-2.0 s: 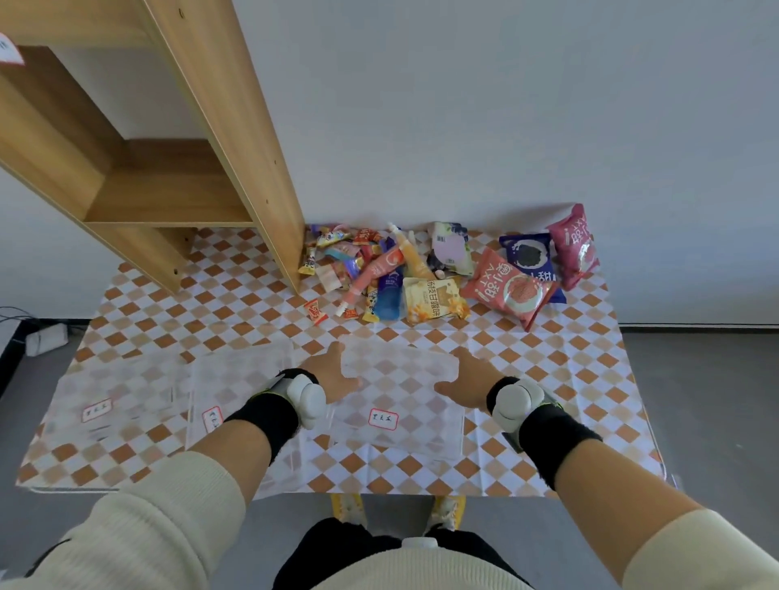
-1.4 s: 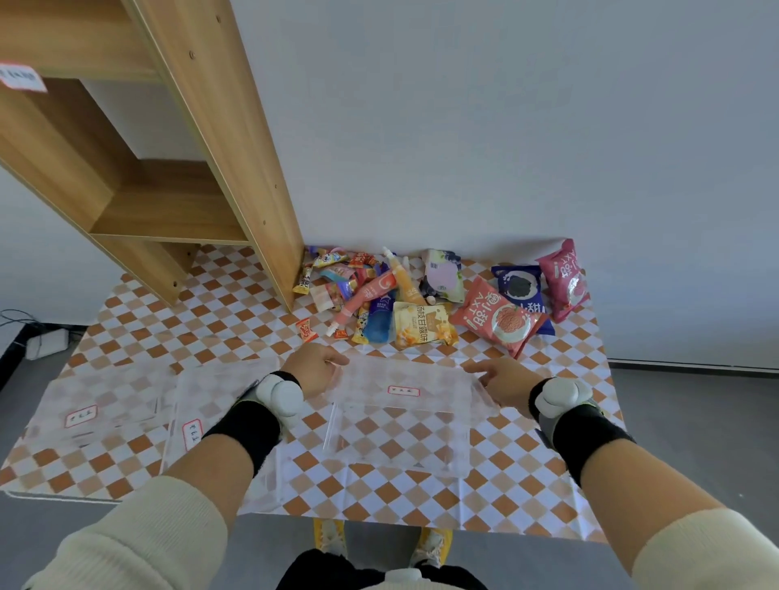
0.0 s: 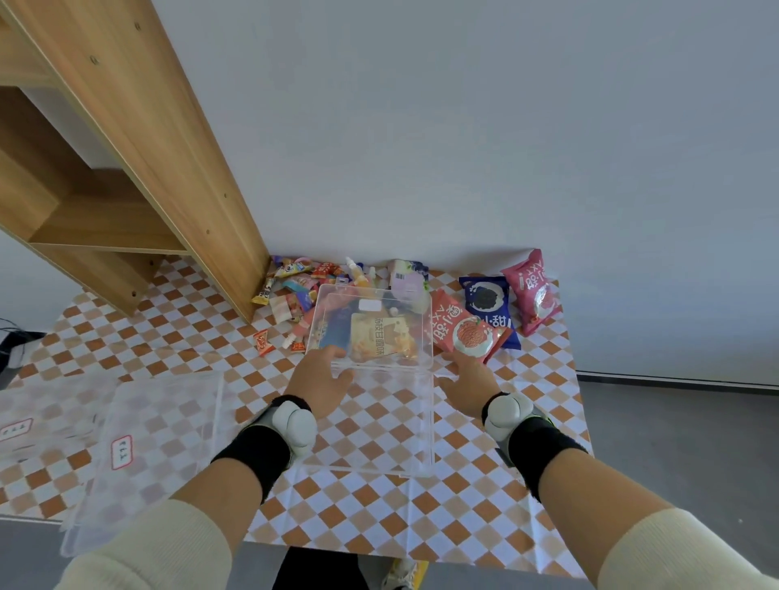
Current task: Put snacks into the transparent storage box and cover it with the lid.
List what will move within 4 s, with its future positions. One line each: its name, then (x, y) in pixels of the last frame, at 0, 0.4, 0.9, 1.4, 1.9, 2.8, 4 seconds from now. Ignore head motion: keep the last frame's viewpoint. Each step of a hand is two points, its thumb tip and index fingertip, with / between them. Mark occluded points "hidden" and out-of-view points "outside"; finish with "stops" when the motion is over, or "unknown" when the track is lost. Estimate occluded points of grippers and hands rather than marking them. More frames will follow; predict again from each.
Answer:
coral red snack bag: (466, 331) (466, 331) (454, 322) (519, 357) (523, 364) (486, 362) (386, 419)
dark blue snack bag: (489, 307) (489, 307) (489, 307) (488, 302) (491, 303) (409, 336) (341, 412)
left hand: (352, 367)/(342, 351) (404, 334)/(403, 322) (438, 308)/(436, 300) (488, 317)/(490, 296) (504, 324)/(509, 299) (424, 357)/(425, 323) (348, 430)/(357, 402)
right hand: (439, 377)/(446, 354) (454, 355)/(474, 324) (460, 347)/(463, 302) (504, 371)/(542, 344) (507, 375)/(545, 350) (468, 377)/(514, 340) (385, 436)/(391, 411)

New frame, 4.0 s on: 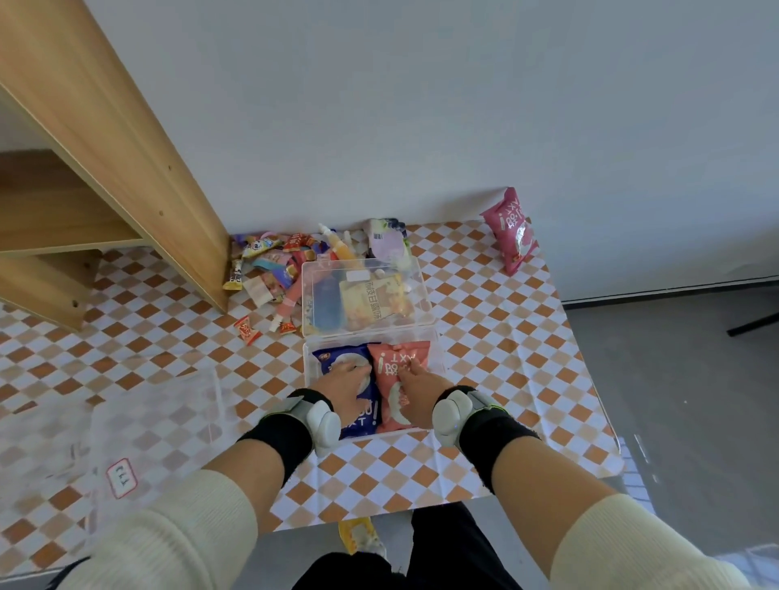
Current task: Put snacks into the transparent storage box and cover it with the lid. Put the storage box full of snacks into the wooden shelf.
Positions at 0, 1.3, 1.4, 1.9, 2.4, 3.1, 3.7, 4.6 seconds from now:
coral red snack bag: (399, 380) (407, 379) (407, 379) (407, 379) (407, 379) (407, 379) (407, 379) (409, 398)
dark blue snack bag: (349, 383) (349, 403) (349, 403) (349, 403) (349, 403) (349, 403) (349, 403) (345, 414)
pink snack bag: (511, 229) (501, 221) (497, 223) (454, 246) (366, 336) (358, 391) (371, 385) (369, 384)
left hand: (366, 398)/(367, 369) (464, 237)/(457, 225) (462, 237)/(454, 223) (420, 255)/(407, 231) (337, 313)/(322, 302) (338, 387)/(313, 346) (308, 292)/(305, 299) (317, 352)/(327, 374)
right hand: (404, 395)/(402, 371) (493, 236)/(522, 210) (495, 232)/(515, 217) (458, 260)/(466, 228) (376, 359)/(369, 306) (356, 410)/(341, 374) (411, 325)/(420, 305) (426, 351)/(426, 350)

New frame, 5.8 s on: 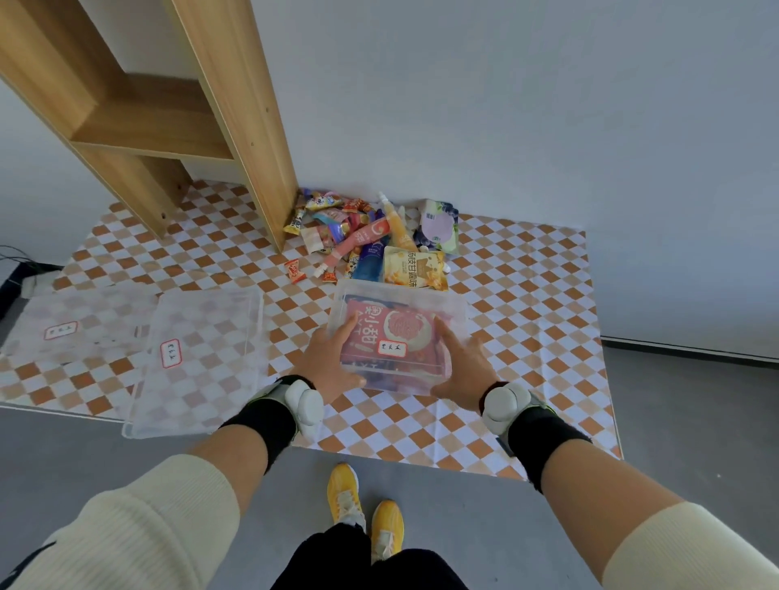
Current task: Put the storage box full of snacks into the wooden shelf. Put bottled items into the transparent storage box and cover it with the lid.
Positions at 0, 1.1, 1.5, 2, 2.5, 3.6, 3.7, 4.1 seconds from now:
clear plastic storage box with hinged lid: (396, 337) (111, 184) (127, 154) (144, 112) (164, 84) (162, 104) stops
clear plastic storage box with hinged lid: (201, 359) (201, 359) (201, 359) (201, 359) (201, 359) (230, 370) (250, 364) (362, 361)
dark blue snack bag: (365, 367) (112, 248) (119, 211) (135, 162) (152, 120) (124, 109) stops
pink snack bag: (392, 331) (91, 177) (105, 141) (125, 94) (147, 59) stops
left hand: (368, 378)/(355, 312) (27, 229)/outside (37, 179)/(2, 103) (54, 122)/(59, 86) (87, 94)/(90, 51) (201, 314)/(188, 293) (216, 311)/(202, 295) (321, 326)/(291, 312)
right hand: (433, 389)/(439, 315) (144, 249)/(127, 147) (140, 206)/(128, 111) (149, 156)/(125, 108) (171, 139)/(145, 63) (245, 338)/(301, 345) (266, 335)/(318, 336) (377, 321)/(407, 318)

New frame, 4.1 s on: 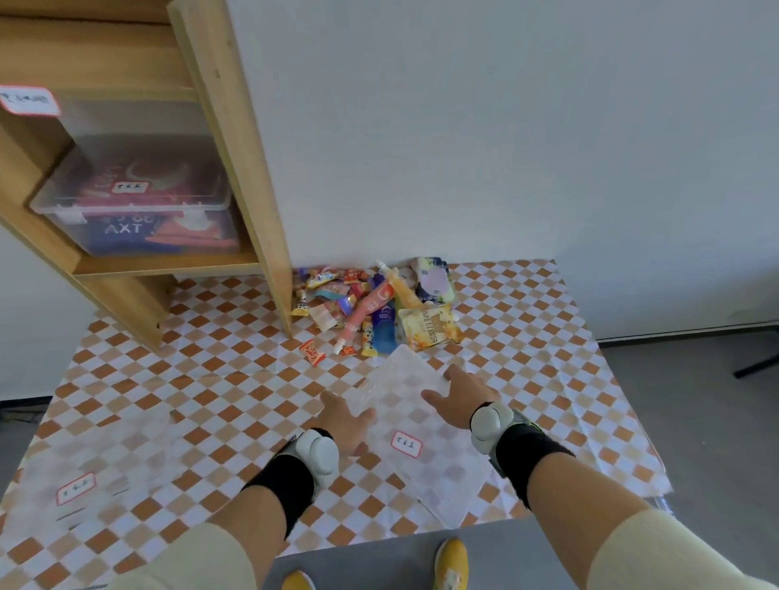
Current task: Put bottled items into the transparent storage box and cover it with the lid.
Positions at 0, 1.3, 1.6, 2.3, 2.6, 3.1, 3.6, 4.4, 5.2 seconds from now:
clear plastic storage box with hinged lid: (416, 432) (502, 375) (515, 382) stops
yellow drink pouch: (428, 326) (428, 326) (428, 326) (428, 326) (437, 323) (389, 304) (360, 307) (384, 296) (498, 380)
lilac drink pouch: (433, 279) (433, 279) (433, 279) (433, 279) (433, 279) (433, 279) (428, 274) (424, 263) (534, 388)
left hand: (373, 408)/(330, 400) (461, 351)/(455, 336) (471, 380)/(462, 352) (443, 339)/(432, 313) (448, 336)/(434, 298) (399, 310)/(372, 293) (367, 310)/(342, 301) (397, 302)/(368, 295) (521, 376)/(502, 361)
right hand: (424, 388)/(446, 377) (555, 340)/(553, 352) (565, 334)/(571, 333) (505, 308)/(513, 291) (469, 299)/(476, 282) (424, 281)/(429, 270) (411, 286)/(437, 277) (425, 270)/(432, 247) (531, 386)/(535, 373)

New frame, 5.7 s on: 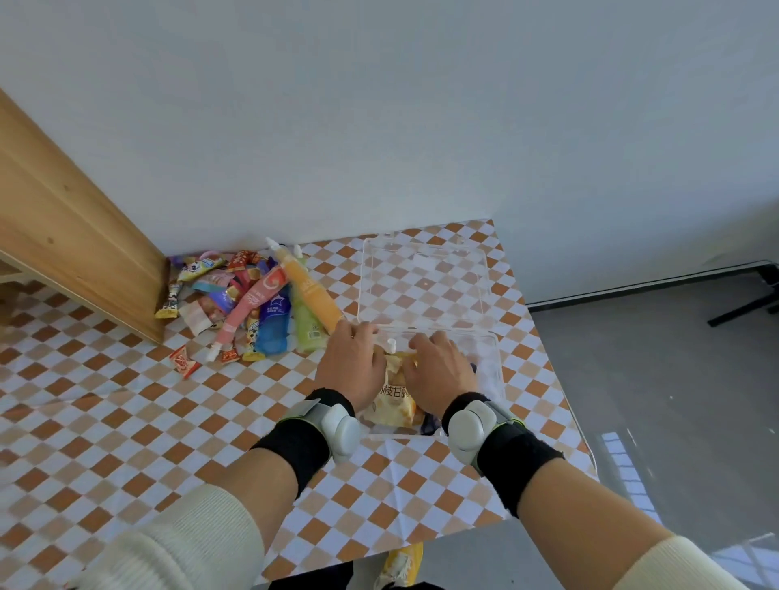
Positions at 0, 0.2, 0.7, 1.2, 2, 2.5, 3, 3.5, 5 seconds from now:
pink tube-shaped drink bottle: (250, 305) (250, 305) (260, 287) (263, 279) (374, 328) (444, 378) (423, 389) (440, 390) (440, 390)
orange tube-shaped drink bottle: (310, 291) (310, 291) (296, 276) (311, 275) (421, 253) (458, 320) (418, 357) (416, 359) (434, 357)
blue drink bottle: (274, 315) (274, 315) (274, 315) (274, 315) (274, 315) (274, 315) (274, 315) (274, 315) (272, 295)
lime green drink bottle: (307, 320) (307, 320) (307, 320) (307, 320) (307, 320) (307, 320) (307, 320) (307, 320) (298, 289)
left hand: (380, 348)/(375, 330) (334, 328)/(316, 313) (264, 313)/(247, 292) (258, 295)/(249, 279) (341, 340)/(379, 311) (414, 381)/(445, 368) (422, 377)/(391, 340) (409, 380)/(382, 359) (283, 308)/(258, 292)
right hand: (409, 355)/(415, 353) (373, 328)/(382, 317) (304, 304)/(312, 285) (311, 299)/(321, 284) (426, 287)/(436, 257) (475, 351)/(473, 318) (454, 363)/(430, 344) (457, 374)/(439, 347) (291, 315)/(317, 302)

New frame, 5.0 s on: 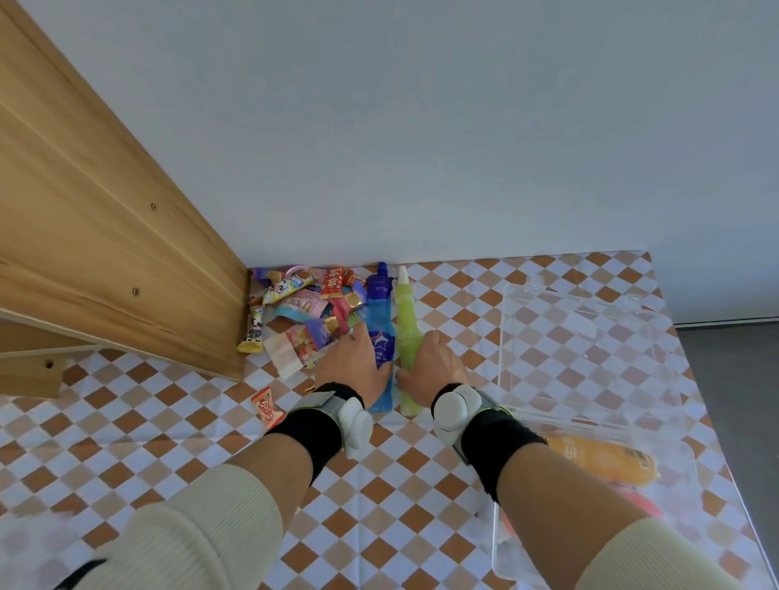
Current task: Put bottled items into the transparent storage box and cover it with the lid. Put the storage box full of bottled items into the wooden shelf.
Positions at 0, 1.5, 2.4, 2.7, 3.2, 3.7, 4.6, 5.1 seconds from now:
clear plastic storage box with hinged lid: (596, 487) (596, 487) (596, 487) (596, 487) (596, 487) (602, 510) (604, 515) (598, 511)
orange tube-shaped drink bottle: (596, 457) (596, 457) (596, 457) (596, 457) (596, 457) (596, 457) (618, 473) (613, 472)
blue drink bottle: (380, 341) (649, 571) (629, 577) (629, 577) (629, 577) (629, 577) outside (617, 589)
lime green drink bottle: (408, 331) (696, 446) (578, 477) (581, 478) (614, 505) (614, 505) (614, 512) (612, 512)
left hand: (390, 357)/(359, 331) (576, 519)/(599, 492) (568, 535)/(537, 468) (570, 547)/(540, 483) (555, 411)/(508, 384) (522, 390)/(505, 372) (608, 581)/(530, 463) (558, 584)/(546, 476)
right hand: (398, 364)/(428, 348) (707, 490)/(703, 434) (615, 502)/(602, 455) (609, 508)/(597, 454) (683, 421)/(689, 400) (744, 408)/(701, 428) (647, 560)/(679, 473) outside/(688, 501)

